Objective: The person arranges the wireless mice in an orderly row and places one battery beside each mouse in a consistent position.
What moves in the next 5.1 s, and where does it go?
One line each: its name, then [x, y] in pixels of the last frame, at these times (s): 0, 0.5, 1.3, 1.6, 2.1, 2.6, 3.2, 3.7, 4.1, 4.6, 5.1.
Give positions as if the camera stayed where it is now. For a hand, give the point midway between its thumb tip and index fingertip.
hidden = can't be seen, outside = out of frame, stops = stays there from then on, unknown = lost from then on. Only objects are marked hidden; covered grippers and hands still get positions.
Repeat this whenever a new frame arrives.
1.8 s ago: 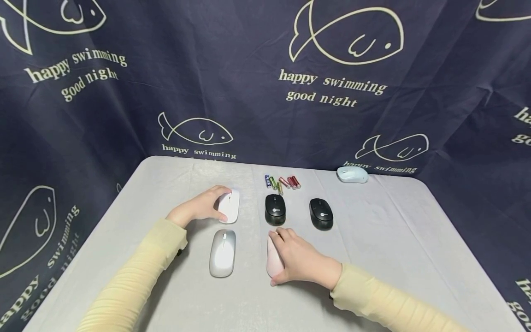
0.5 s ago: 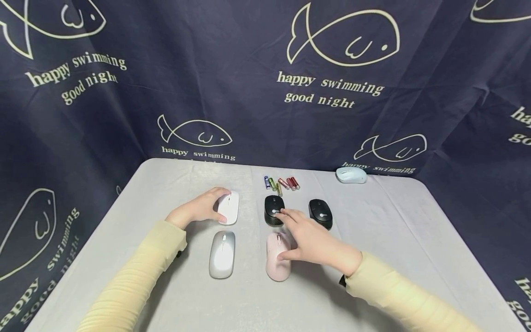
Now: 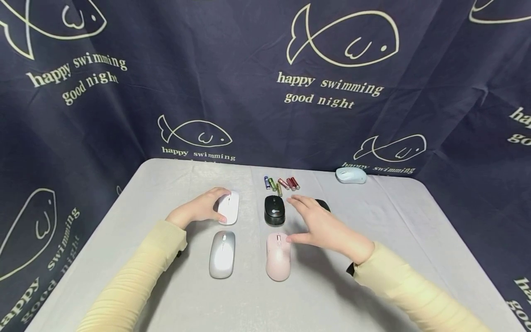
right hand: [293, 219] [303, 204] [321, 190] [326, 187] [334, 181] [341, 176] [346, 173] [349, 173] stops

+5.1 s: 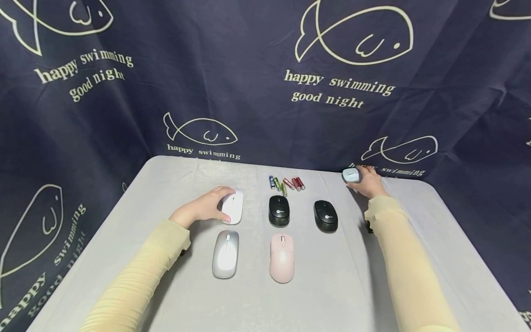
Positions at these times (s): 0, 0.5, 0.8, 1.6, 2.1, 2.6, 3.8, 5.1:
light blue wireless mouse: [355, 175] [356, 177] [356, 177] [356, 178] [357, 180] [359, 182] [369, 178] [366, 195]
right hand: [359, 175] [363, 176] [364, 176] [366, 178] [366, 181] [367, 184] [375, 177] [369, 190]

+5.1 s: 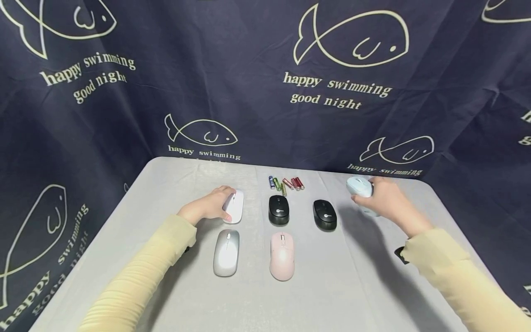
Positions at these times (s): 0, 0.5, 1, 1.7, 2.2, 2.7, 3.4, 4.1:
light blue wireless mouse: [363, 194] [356, 209] [349, 224] [340, 243] [334, 254] stops
right hand: [366, 190] [360, 207] [353, 216] [343, 239] [336, 249] [333, 252] [335, 248] [337, 248]

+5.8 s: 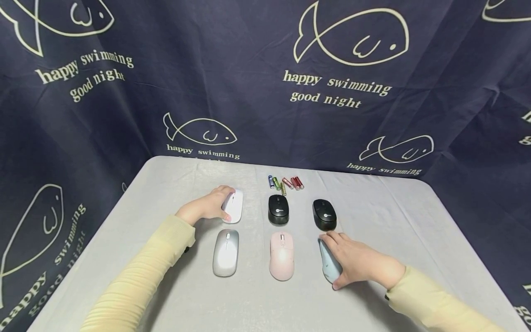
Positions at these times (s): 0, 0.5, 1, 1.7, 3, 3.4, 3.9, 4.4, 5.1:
right hand: [333, 262] [333, 264] [332, 264] [328, 236] [316, 195] [312, 184] [305, 181] stops

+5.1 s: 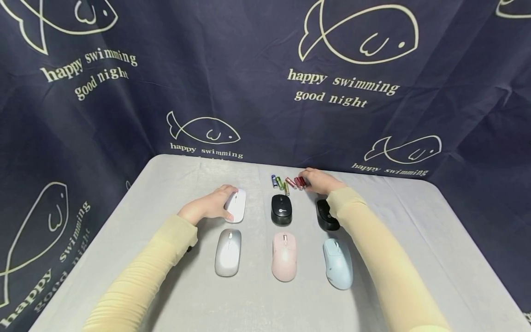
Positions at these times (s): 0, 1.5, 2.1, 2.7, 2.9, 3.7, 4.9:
red battery: [303, 183] [304, 174] [294, 173] [276, 177] [272, 180] [256, 196] [255, 205]
right hand: [308, 185] [309, 175] [298, 174] [281, 179] [277, 181] [261, 199] [259, 210]

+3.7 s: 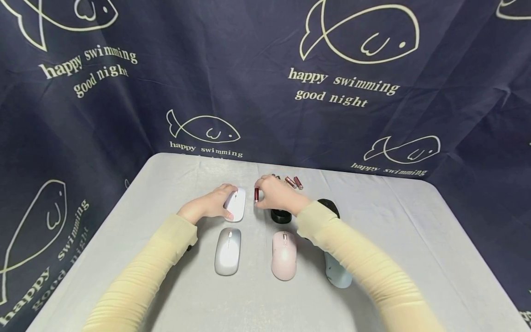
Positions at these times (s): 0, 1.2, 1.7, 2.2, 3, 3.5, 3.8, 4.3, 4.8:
right hand: [261, 198] [259, 209] [258, 208] [261, 202] [278, 187] [292, 181] [296, 180] [302, 180] [304, 181]

